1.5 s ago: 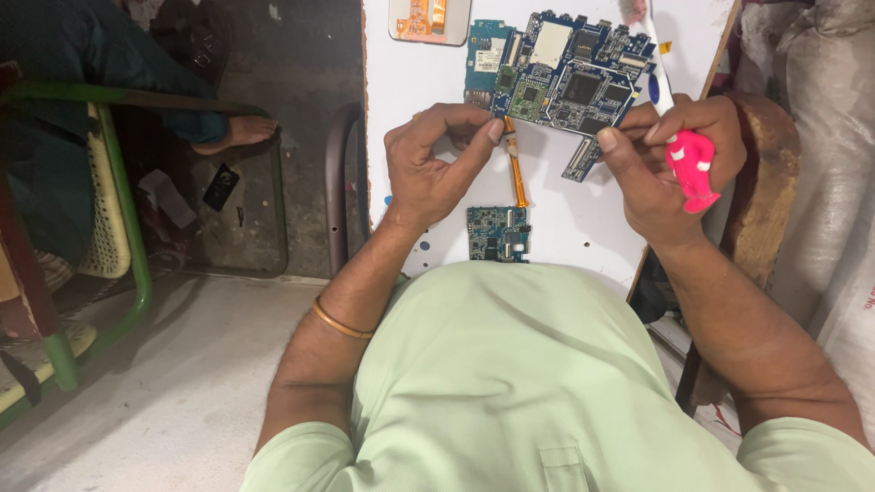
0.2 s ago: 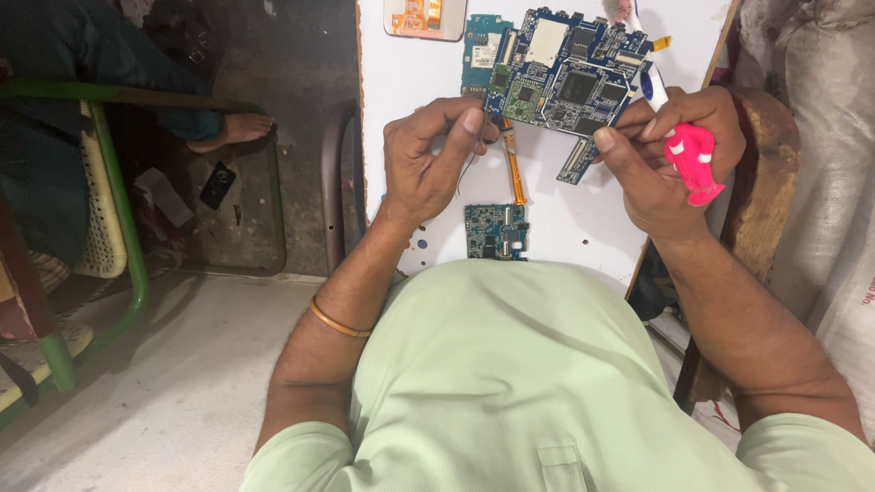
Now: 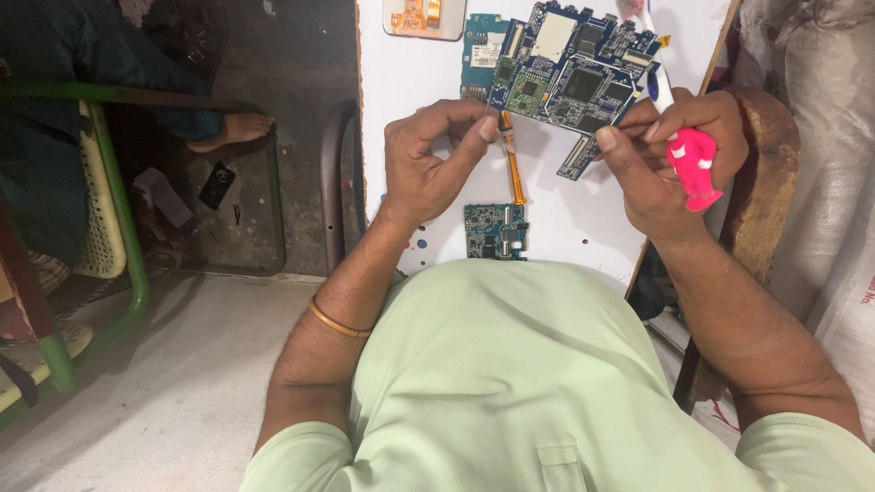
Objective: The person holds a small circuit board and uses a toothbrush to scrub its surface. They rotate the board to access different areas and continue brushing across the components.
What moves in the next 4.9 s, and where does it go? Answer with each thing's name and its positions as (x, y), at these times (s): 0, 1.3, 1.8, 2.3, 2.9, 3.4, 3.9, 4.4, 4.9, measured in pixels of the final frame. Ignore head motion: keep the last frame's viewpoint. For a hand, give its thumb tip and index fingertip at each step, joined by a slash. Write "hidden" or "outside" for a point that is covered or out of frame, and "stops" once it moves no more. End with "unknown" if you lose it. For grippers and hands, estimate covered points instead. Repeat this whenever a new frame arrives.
dark blue circuit board with wires: (574, 72) (585, 61) (580, 60) (581, 58) (572, 58) (563, 67) (562, 69) (600, 48) (609, 43)
pink-handled toothbrush: (673, 116) (671, 121) (669, 115) (675, 110) (672, 88) (659, 97) (659, 97) (702, 85) (714, 84)
left hand: (489, 123)/(491, 121) (491, 129)/(484, 143) (485, 122)/(490, 117) (504, 145)/(483, 124) (492, 125)/(477, 82) (499, 131)/(489, 113) (491, 131)/(492, 120) (493, 130)/(487, 123) (498, 177)/(476, 123)
right hand: (609, 132)/(657, 127) (600, 135)/(655, 131) (599, 133)/(656, 127) (606, 131)/(663, 118) (612, 115)/(664, 90) (599, 125)/(651, 100) (602, 125)/(653, 103) (633, 112)/(695, 99) (644, 104)/(703, 91)

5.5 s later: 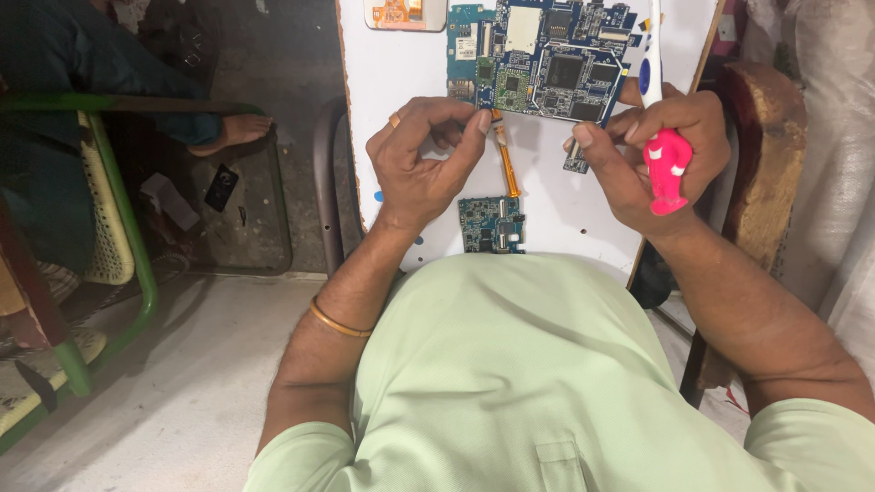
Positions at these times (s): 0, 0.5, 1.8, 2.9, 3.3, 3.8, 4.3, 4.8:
dark blue circuit board with wires: (558, 60) (550, 69) (578, 60) (562, 53) (549, 59) (532, 86) stops
pink-handled toothbrush: (656, 109) (636, 122) (665, 131) (659, 97) (643, 107) (634, 97) stops
left hand: (484, 118)/(472, 115) (471, 111)/(462, 107) (476, 124)/(468, 131) (470, 120)/(482, 121) (484, 129)/(480, 136) (465, 114)/(469, 125) stops
right hand: (587, 128)/(640, 118) (575, 141)/(618, 132) (578, 112)/(645, 107) (592, 119)/(643, 104) (584, 121)/(632, 112) (586, 126)/(628, 111) (590, 113)/(631, 105) (596, 115)/(633, 113)

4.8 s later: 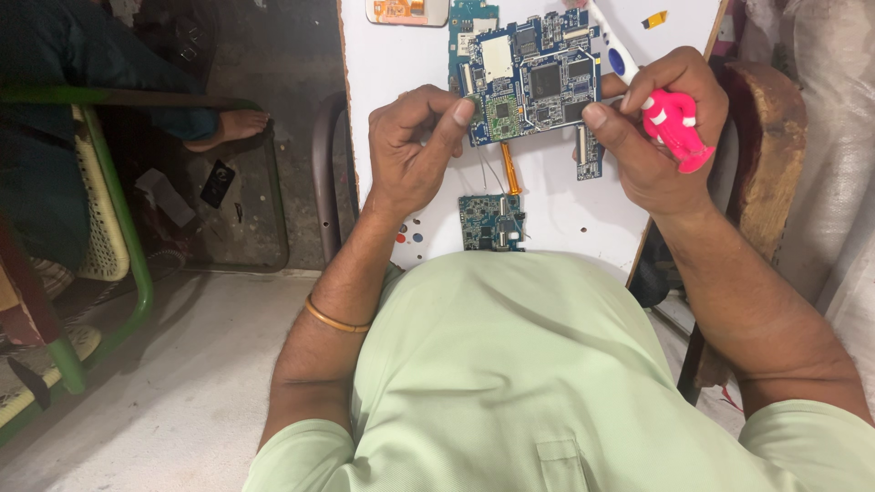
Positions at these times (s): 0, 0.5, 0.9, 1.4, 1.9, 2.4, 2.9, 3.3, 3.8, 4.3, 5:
dark blue circuit board with wires: (533, 79) (577, 29) (564, 56) stops
teal rectangular circuit board: (491, 223) (491, 223) (497, 226) (451, 169) (535, 111) (550, 111) (536, 101) (503, 78) (491, 68) (485, 48) (488, 38)
pink-handled toothbrush: (640, 87) (680, 75) (652, 80) (645, 99) (623, 82) (635, 84) (655, 81) (634, 122) (628, 138) (542, 132) (568, 107)
left hand: (465, 107)/(471, 121) (490, 191)/(471, 171) (497, 250)/(489, 204) (454, 148)/(449, 113) (489, 101)/(509, 59) (503, 124)/(500, 83) (484, 129)/(468, 50) (455, 102)/(436, 29) (458, 109)/(424, 32) (448, 103)/(425, 40) (451, 101)/(425, 40)
right hand: (596, 109)/(633, 107) (618, 93)/(661, 85) (589, 111)/(630, 118) (585, 119)/(623, 125) (569, 108)/(611, 100) (581, 123)/(622, 111) (604, 115)/(637, 102) (625, 183)/(600, 128) (618, 169)/(651, 110) (525, 155)/(527, 139) (558, 144)/(548, 136)

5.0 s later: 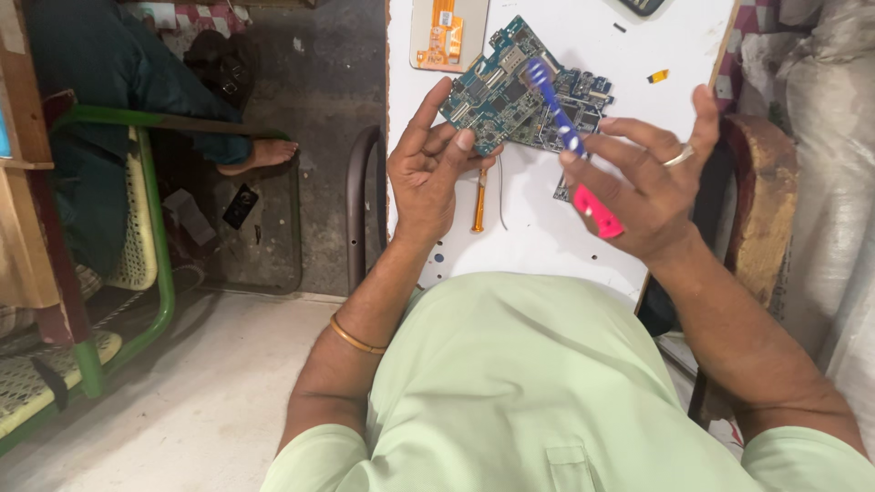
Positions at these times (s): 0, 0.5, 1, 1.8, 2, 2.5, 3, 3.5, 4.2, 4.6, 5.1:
teal rectangular circuit board: (503, 85) (509, 83) (516, 93) (538, 147) (517, 179) (502, 183) (510, 177) (537, 131) (542, 117) stops
pink-handled toothbrush: (571, 148) (532, 185) (524, 192) (622, 146) (592, 198) (564, 218) (592, 179) (631, 131) stops
left hand: (467, 137)/(446, 84) (472, 136)/(448, 79) (476, 138)/(462, 86) (489, 156)/(489, 120) (479, 158)/(480, 127) (496, 174)/(491, 126) (499, 166)/(490, 122) (489, 146)/(491, 114) (504, 161)/(477, 88) (499, 158)/(475, 85) (501, 165)/(477, 86)
right hand: (562, 180)/(553, 172) (539, 195)/(534, 195) (531, 207)/(518, 197) (580, 172)/(601, 164) (567, 202)/(577, 223) (532, 228)/(544, 243) (547, 213)/(574, 218) (598, 147)/(628, 147) (601, 143)/(631, 143) (596, 147)/(625, 145) (606, 139)/(629, 140)

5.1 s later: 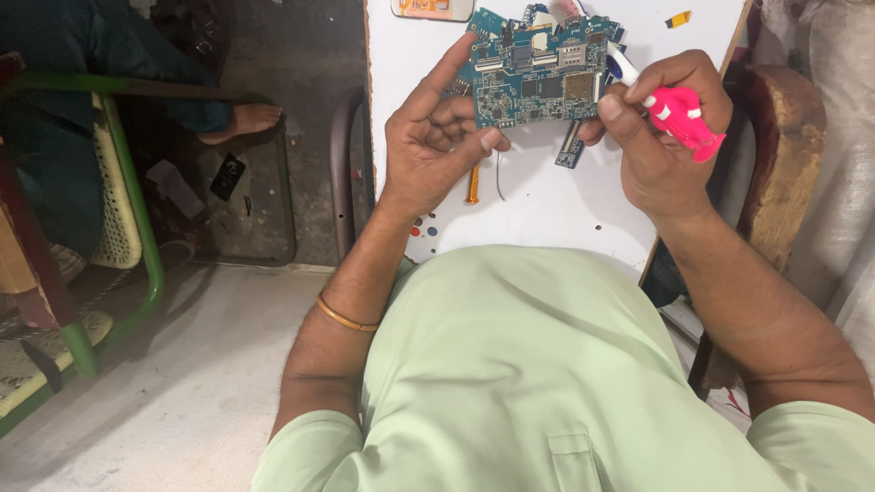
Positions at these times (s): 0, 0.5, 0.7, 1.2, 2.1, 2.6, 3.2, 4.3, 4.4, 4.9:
teal rectangular circuit board: (539, 77) (542, 81) (541, 79) (519, 98) (575, 70) (596, 56) (591, 51) (560, 97) (535, 111) (513, 134)
pink-handled toothbrush: (640, 85) (644, 89) (642, 91) (664, 78) (702, 72) (716, 62) (713, 57) (684, 87) (657, 104) (617, 113)
orange screwdriver: (473, 183) (473, 183) (473, 183) (473, 183) (473, 183) (478, 137) (438, 108) (467, 53) (459, 59) (459, 59)
left hand: (494, 134)/(464, 42) (500, 137)/(469, 46) (494, 135)/(462, 40) (477, 146)/(460, 49) (462, 126)/(437, 55) (473, 163)/(460, 161) (438, 128)/(426, 122) (450, 98)/(443, 75) (482, 146)/(457, 90) (505, 169)/(458, 71)
right hand: (612, 101)/(638, 101) (612, 106)/(641, 104) (610, 110)/(641, 106) (571, 152)/(647, 84) (592, 140)/(687, 77) (614, 123)/(710, 71) (616, 124)/(709, 65) (574, 161)/(669, 99) (557, 178)/(639, 122) (544, 186)/(601, 125)

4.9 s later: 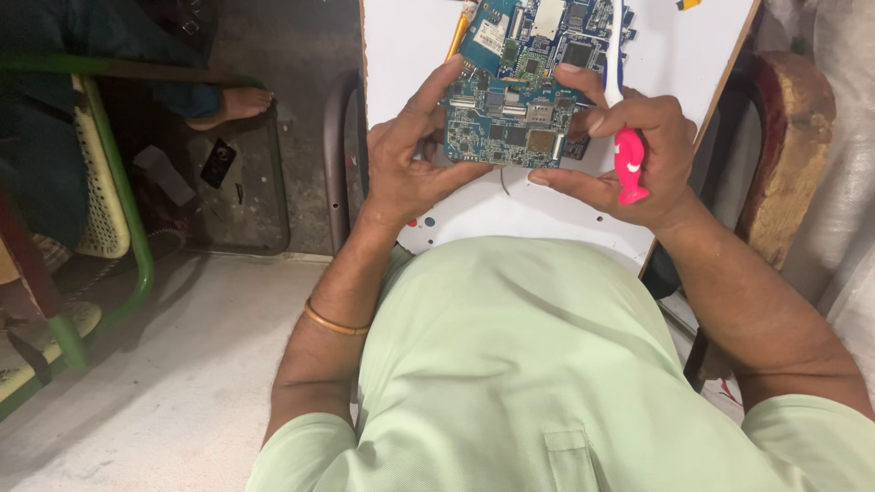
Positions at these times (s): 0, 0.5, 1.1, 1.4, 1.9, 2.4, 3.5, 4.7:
pink-handled toothbrush: (618, 102) (620, 90) (614, 98) (612, 103) (614, 105) (634, 95) (626, 95) (635, 92)
left hand: (501, 159)/(452, 57) (507, 169)/(459, 75) (504, 166)/(459, 81) (499, 169)/(457, 79) (501, 174)/(459, 82) (499, 168)/(452, 67) (503, 172)/(453, 82) (509, 166)/(455, 80)
right hand: (542, 177)/(601, 115) (549, 167)/(606, 105) (540, 171)/(595, 117) (535, 179)/(591, 126) (539, 177)/(594, 120) (548, 167)/(615, 108) (565, 141)/(616, 104) (596, 115)/(635, 105)

